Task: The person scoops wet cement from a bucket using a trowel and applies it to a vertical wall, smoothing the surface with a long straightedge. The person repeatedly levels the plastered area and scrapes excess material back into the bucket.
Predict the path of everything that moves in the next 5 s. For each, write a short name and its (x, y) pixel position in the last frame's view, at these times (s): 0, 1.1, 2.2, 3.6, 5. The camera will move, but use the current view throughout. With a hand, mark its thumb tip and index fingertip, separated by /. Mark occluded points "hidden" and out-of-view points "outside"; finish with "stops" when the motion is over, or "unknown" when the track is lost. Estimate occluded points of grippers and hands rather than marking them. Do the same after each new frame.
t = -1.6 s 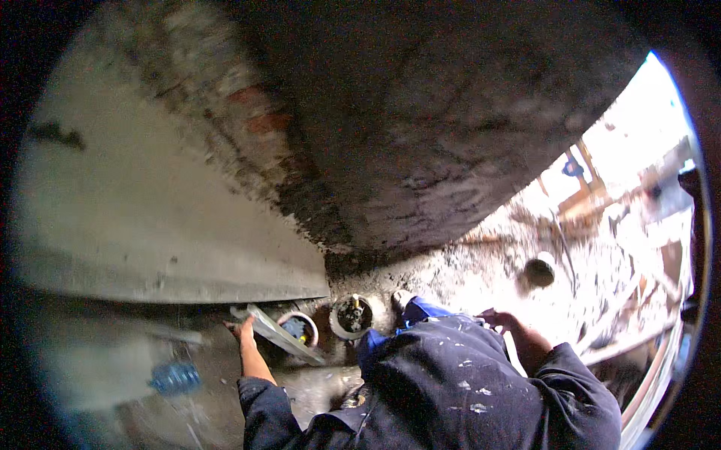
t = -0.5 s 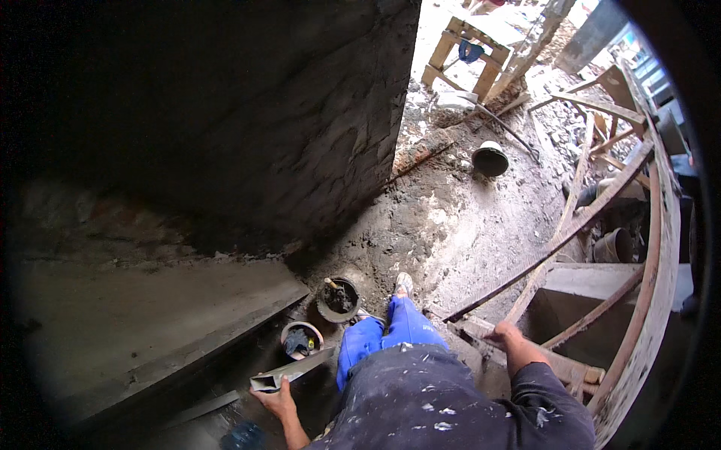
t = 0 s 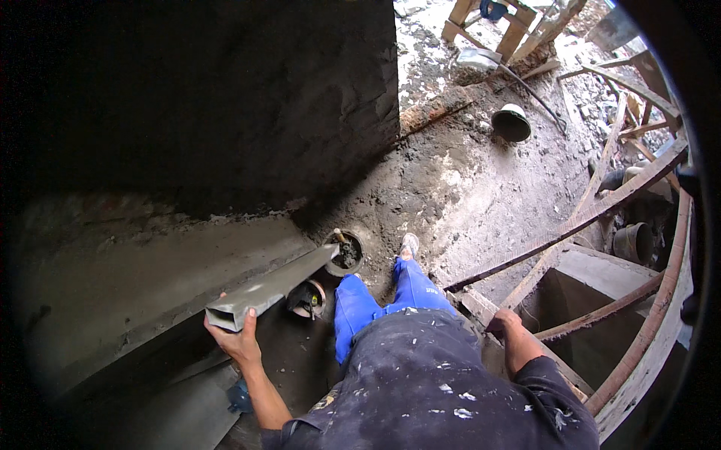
long aluminium straightedge: (274, 286) (301, 223) (377, 215) (358, 167) (367, 159)
black bucket of wet cement: (342, 253) (343, 248) (494, 215) stops
left hand: (250, 310)/(214, 302) (242, 240)/(226, 236) (278, 247)/(286, 249) (293, 212)/(296, 208) (292, 212)/(295, 206)
right hand: (490, 329)/(498, 326) (336, 256)/(342, 253) (456, 211)/(462, 209) (383, 151)/(386, 151) (391, 140)/(396, 138)

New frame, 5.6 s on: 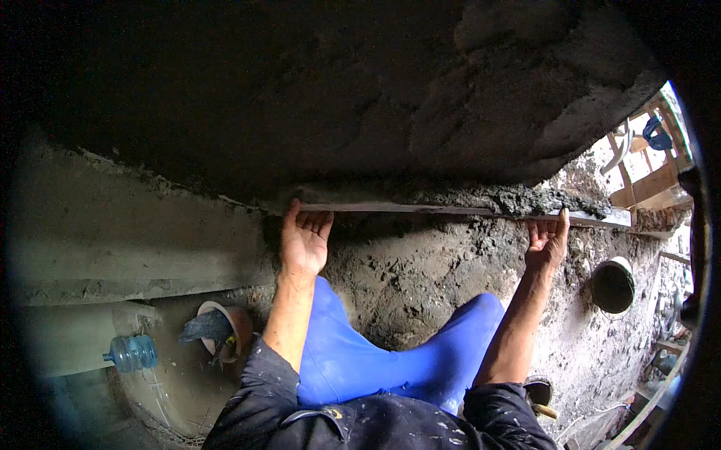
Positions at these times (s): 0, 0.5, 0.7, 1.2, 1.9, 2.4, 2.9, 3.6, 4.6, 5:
long aluminium straightedge: (462, 207) (286, 251) (258, 234) (282, 217) (415, 227) (406, 212) (457, 204) (426, 208) (407, 226) (269, 249)
left hand: (289, 206)/(304, 200) (25, 295)/(31, 249) unknown
right hand: (564, 212)/(555, 209) (431, 251)/(395, 250) (427, 255)/(383, 256) (408, 271)/(379, 276) (487, 234)/(477, 233) (446, 214)/(446, 217) (534, 204)/(521, 212) (511, 203)/(502, 205) (489, 233)/(484, 235) (421, 248)/(396, 252)

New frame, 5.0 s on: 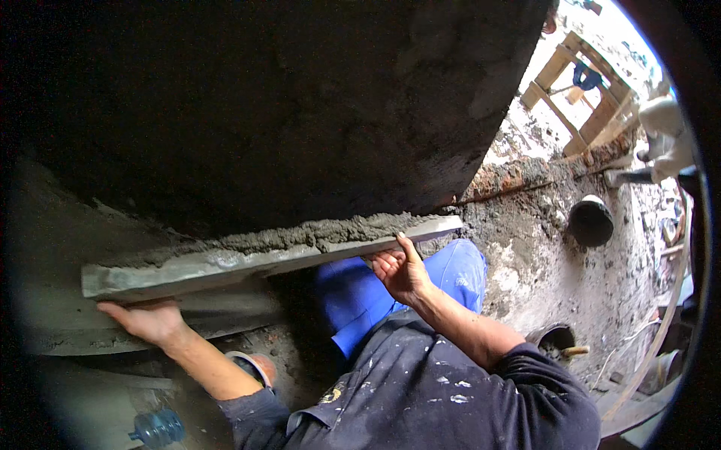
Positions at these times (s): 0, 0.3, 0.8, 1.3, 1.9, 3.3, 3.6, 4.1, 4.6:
long aluminium straightedge: (282, 254) (259, 225) (315, 224) (332, 204) (408, 185) (338, 185) (349, 206) (349, 223) (330, 215)
wooden-handled trowel: (571, 351) (571, 351) (568, 351) (551, 359) (598, 263) (496, 265) (472, 316) (517, 337) (414, 395)
left hand: (103, 304)/(110, 270) (54, 254)/(69, 201) (122, 142)/(138, 120) (153, 139)/(163, 115) (319, 80)/(284, 59) (267, 203)/(232, 175) (299, 250)/(277, 196) (289, 241)/(292, 190) (262, 230)/(286, 183)
right hand: (403, 234)/(384, 246) (427, 246)/(419, 251) (570, 347)/(581, 350) (558, 362)/(564, 361) (590, 309)/(588, 292) (493, 278)/(496, 286) (477, 337)/(475, 356) (485, 355)/(472, 368) (393, 401)/(373, 413)

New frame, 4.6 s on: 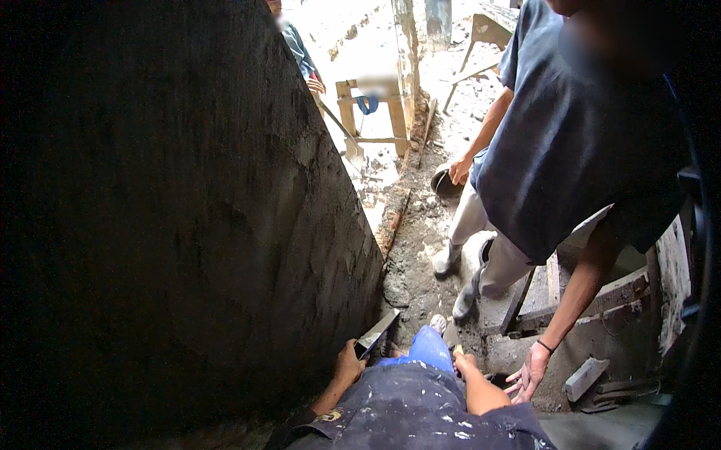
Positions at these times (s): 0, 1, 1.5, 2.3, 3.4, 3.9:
long aluminium straightedge: (377, 333) (373, 333) (374, 329) (377, 329) (394, 306) (395, 328)
wooden-handled trowel: (454, 342) (407, 319) (417, 304) (599, 172) hidden hidden
left hand: (368, 357)/(354, 340) (368, 362)/(350, 343) (368, 352)/(353, 334) (367, 348)/(353, 328) (389, 338)/(367, 335) (376, 393)/(355, 390)
right hand: (453, 352)/(454, 362) (410, 329)/(418, 329) (416, 316)/(428, 319) (570, 201)/(564, 200) (439, 305)/(441, 314) (415, 286)/(414, 295)

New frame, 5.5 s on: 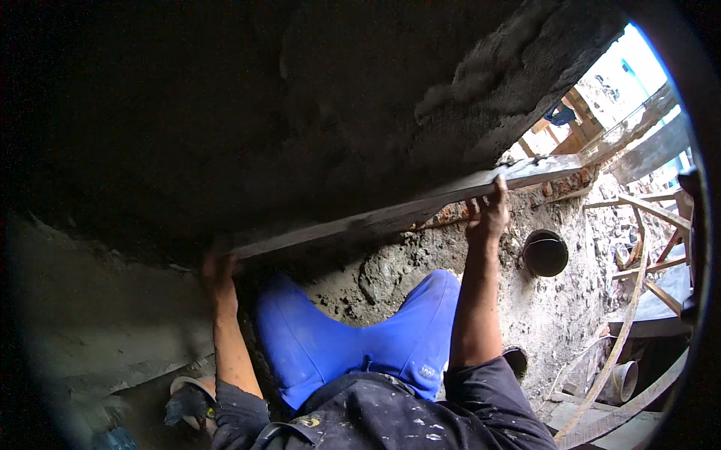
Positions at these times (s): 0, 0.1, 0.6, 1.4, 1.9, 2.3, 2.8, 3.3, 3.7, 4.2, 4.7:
long aluminium straightedge: (400, 210) (365, 215) (403, 195) (356, 194) (379, 151) (338, 184) (432, 97) (376, 208) (414, 172) (349, 181) (363, 193)
left hand: (224, 262)/(218, 253) (195, 269)/(191, 260) (223, 250)/(216, 236) (162, 255)/(158, 246) (166, 231)/(165, 210) (114, 270)/(110, 260) (192, 184)/(186, 154) (204, 216)/(198, 203) (209, 129)/(222, 110) (265, 151)/(269, 134) (294, 193)/(300, 178)
right hand: (497, 181)/(487, 178) (438, 195)/(439, 195) (531, 163)/(520, 158) (498, 160)/(482, 157) (575, 120)/(552, 117) (423, 154)/(440, 158) (632, 108)/(617, 100) (490, 225)/(473, 219) (494, 263)/(499, 267) unknown

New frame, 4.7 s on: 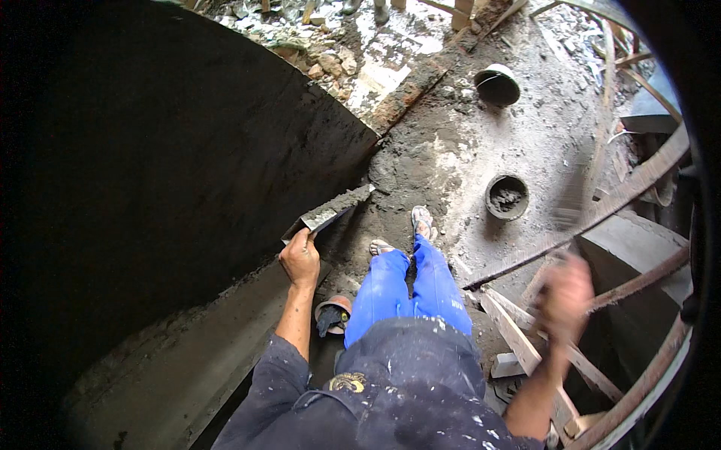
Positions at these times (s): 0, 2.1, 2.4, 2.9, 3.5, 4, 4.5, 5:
long aluminium straightedge: (332, 211) (326, 223) (311, 248) (331, 218) (326, 184) (337, 145) (328, 148) (309, 185)
left hand: (312, 234)/(309, 228) (305, 248)/(301, 252) (261, 307)/(259, 304) (266, 320)/(263, 320) (261, 286)/(258, 279) (260, 268)/(261, 261) (254, 276)/(252, 270) (236, 303)/(235, 300)

